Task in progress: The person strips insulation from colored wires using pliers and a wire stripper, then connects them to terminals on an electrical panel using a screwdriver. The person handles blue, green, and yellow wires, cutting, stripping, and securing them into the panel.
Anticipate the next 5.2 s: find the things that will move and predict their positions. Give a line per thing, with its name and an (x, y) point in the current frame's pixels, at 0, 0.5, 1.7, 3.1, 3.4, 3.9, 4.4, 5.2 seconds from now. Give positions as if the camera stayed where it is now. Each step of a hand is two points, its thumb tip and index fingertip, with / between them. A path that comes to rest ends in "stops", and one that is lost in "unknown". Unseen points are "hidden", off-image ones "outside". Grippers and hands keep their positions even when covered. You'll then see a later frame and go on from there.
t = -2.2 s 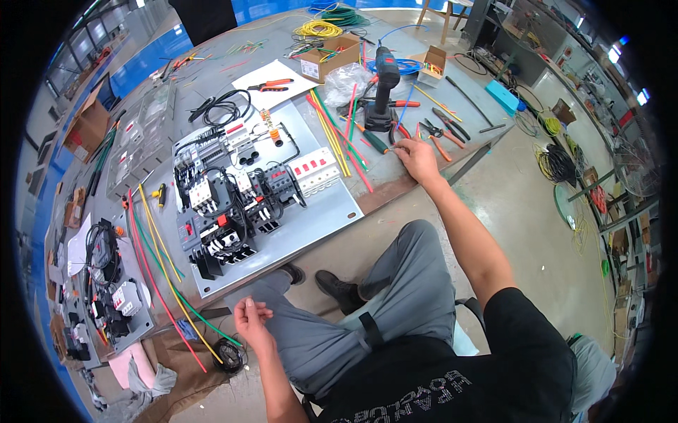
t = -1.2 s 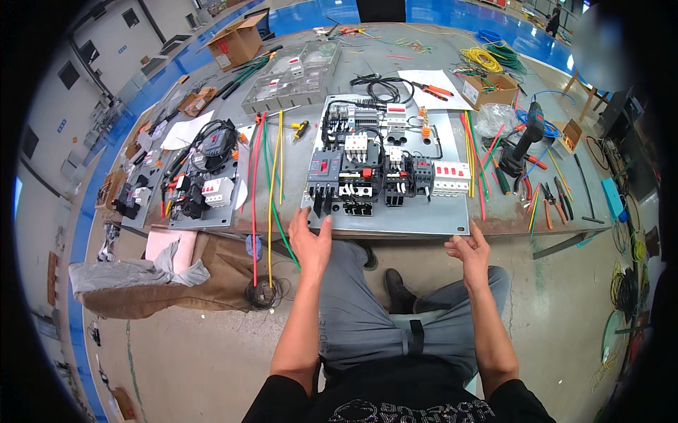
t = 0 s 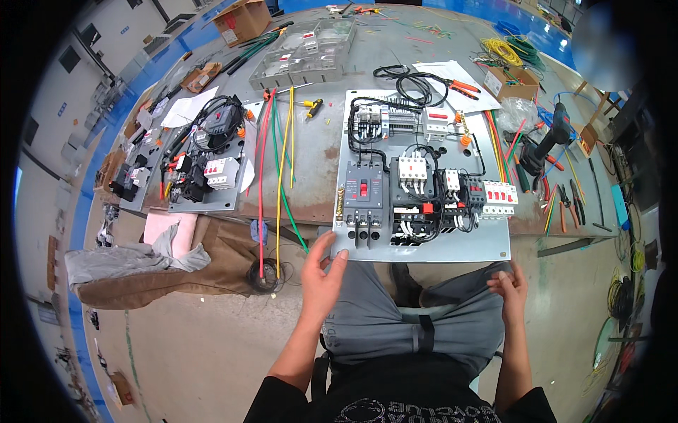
black and yellow T-handle hex key: (312, 107) (312, 107) (396, 238) (358, 180) (357, 187) (340, 189) (337, 177) (333, 182)
left hand: (347, 255)/(335, 237) (318, 139)/(307, 132) (395, 270)/(394, 236) (331, 228)/(325, 218) (351, 227)/(343, 214) (357, 225)/(346, 213) (354, 222)/(345, 208) (337, 200)/(333, 191)
right hand: (502, 274)/(507, 258) (488, 295)/(487, 289) (460, 309)/(446, 283) (357, 172)/(367, 164) (355, 180)/(368, 171) (341, 188)/(351, 173) (329, 197)/(351, 170) (262, 265)/(279, 227)

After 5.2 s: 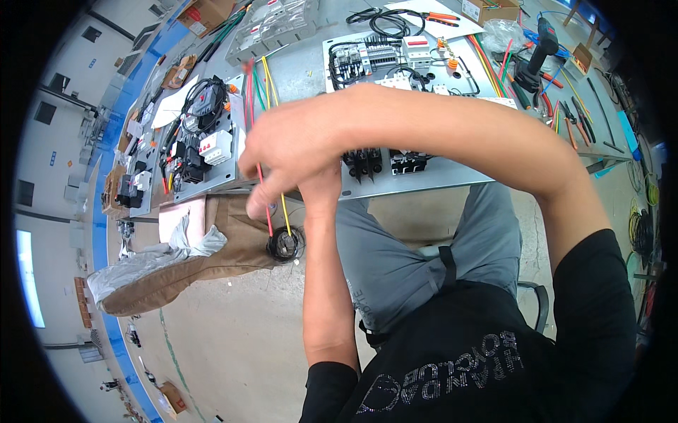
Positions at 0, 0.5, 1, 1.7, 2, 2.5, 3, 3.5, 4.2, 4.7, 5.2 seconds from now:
black and yellow T-handle hex key: (320, 113) (318, 119) (317, 107) (315, 105) (314, 105) (303, 106) (305, 104) (300, 108) (297, 122) (314, 99) (324, 110)
left hand: (330, 138)/(325, 131) (340, 131)/(329, 137) (338, 136)/(337, 132) (342, 140)/(338, 138) (337, 138)/(333, 140) (341, 142)/(333, 143) (341, 141)/(334, 142) (339, 141)/(333, 145) (343, 162)/(332, 144) stops
right hand: (257, 208)/(272, 171) (332, 135)/(342, 113) (319, 137)/(333, 116) (327, 137)/(334, 123) (328, 138)/(339, 127) (331, 140)/(339, 130) (331, 139)/(338, 130) (331, 140)/(338, 130) (324, 145)/(339, 139) (334, 139)/(343, 131) (321, 143)/(345, 128)

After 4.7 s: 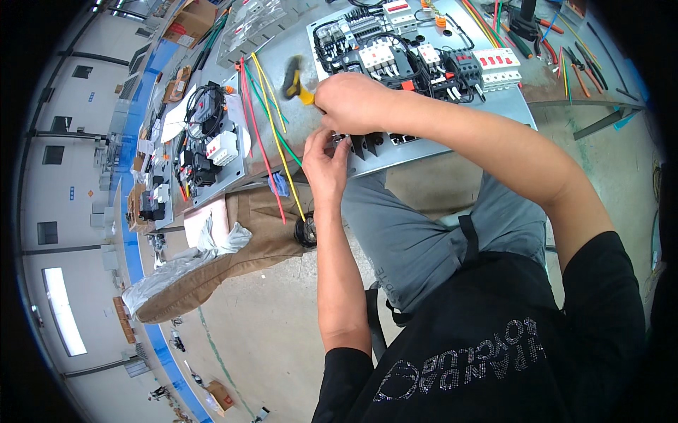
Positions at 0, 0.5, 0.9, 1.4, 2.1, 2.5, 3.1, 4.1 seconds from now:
black and yellow T-handle hex key: (298, 87) (309, 96) (308, 100) (308, 100) (308, 48) (300, 18) (315, 60) (315, 87)
small metal terminal bolt: (339, 137) (338, 138) (338, 137) (337, 136) (309, 109) (302, 108) hidden (292, 96)
left hand: (343, 141)/(333, 129) (346, 142)/(333, 129) (345, 141)/(333, 127) (345, 142)/(331, 126) (312, 116)/(304, 108) (307, 111)/(301, 106) (299, 101)/(295, 86) (325, 100)/(330, 93)
right hand: (326, 122)/(334, 112) (312, 128)/(335, 109) (331, 121)/(333, 109) (317, 125)/(330, 110) (291, 84)/(305, 80) (289, 62)/(305, 59) (324, 101)/(332, 93) (315, 95)/(337, 83)

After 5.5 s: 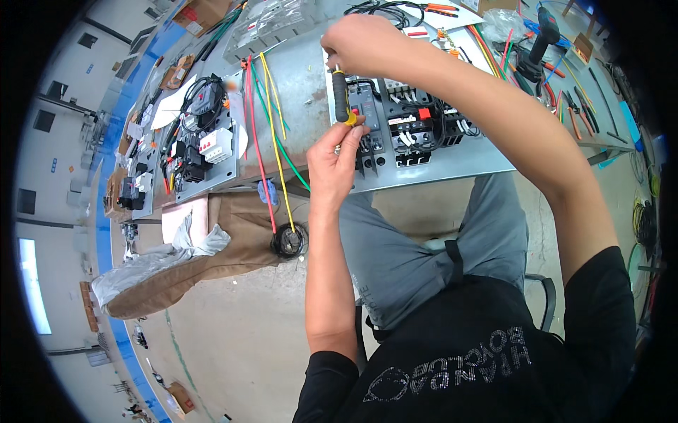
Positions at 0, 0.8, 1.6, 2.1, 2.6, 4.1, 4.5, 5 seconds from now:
black and yellow T-handle hex key: (342, 104) (315, 100) (337, 108) (335, 101) (318, 115) (327, 100) (309, 106) (318, 108)
left hand: (357, 129)/(360, 119) (350, 126)/(343, 122) (355, 133)/(352, 131) (358, 128)/(348, 137) (352, 129)/(344, 141) (349, 132)/(344, 142) (352, 136)/(348, 135) (351, 134)/(342, 141)
right hand: (328, 64)/(340, 49) (340, 149)/(354, 117) (330, 110)/(361, 84) (331, 88)/(352, 80) (351, 65)/(356, 60) (366, 131)/(371, 117) (356, 139)/(362, 124) (350, 133)/(359, 122)

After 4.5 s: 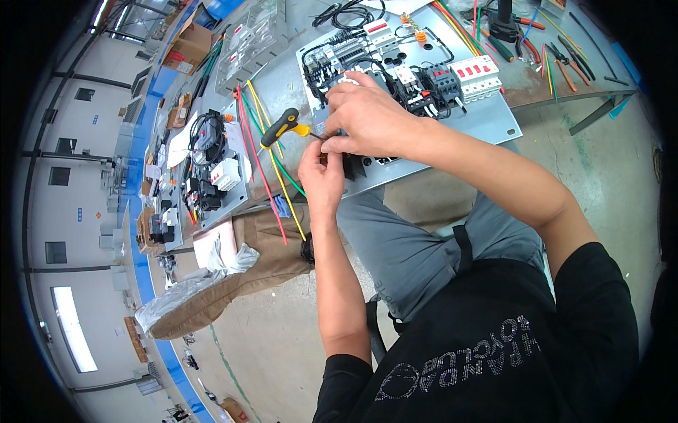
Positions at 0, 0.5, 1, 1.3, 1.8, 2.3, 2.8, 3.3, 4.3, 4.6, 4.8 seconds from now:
black and yellow T-handle hex key: (287, 127) (297, 126) (290, 130) (301, 113) (295, 118) (313, 118) (303, 131) (300, 126) (299, 126) (304, 109) (304, 114)
left hand: (336, 143)/(333, 143) (335, 141)/(329, 149) (337, 140)/(333, 144) (341, 140)/(336, 142) (339, 145)/(332, 145) (345, 158)/(329, 135) (347, 157)/(335, 139) (347, 154)/(328, 135) (347, 155)/(331, 139) (347, 157)/(334, 142) (350, 159)/(336, 143)

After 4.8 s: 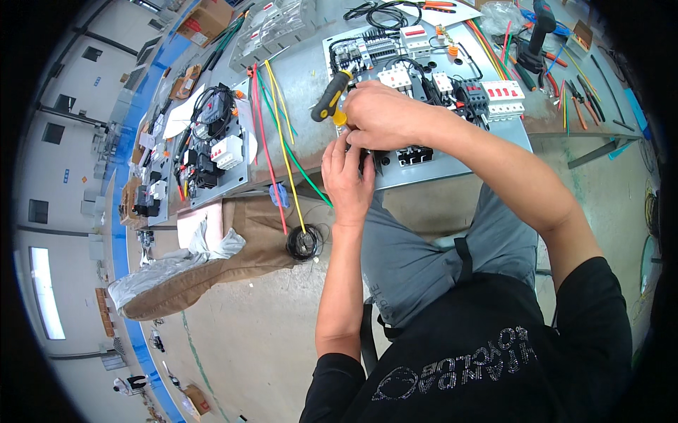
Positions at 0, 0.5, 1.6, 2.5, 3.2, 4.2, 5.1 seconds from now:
black and yellow T-handle hex key: (333, 102) (333, 61) (358, 99) (359, 114) hidden (336, 98) (338, 96)
small metal terminal bolt: hidden (337, 145) (311, 122) (311, 122) (311, 122) hidden hidden
left hand: (367, 157)/(357, 138) (340, 151)/(334, 140) (364, 123)/(358, 104) (365, 118)/(366, 109) (371, 124)/(371, 117) (367, 121)/(357, 126) (371, 130)/(364, 134)
right hand: (356, 135)/(364, 129) (332, 119)/(341, 109) (372, 131)/(376, 121) (326, 98)/(341, 95) (299, 164)/(281, 122) (328, 135)/(366, 98) (325, 116)/(338, 94)

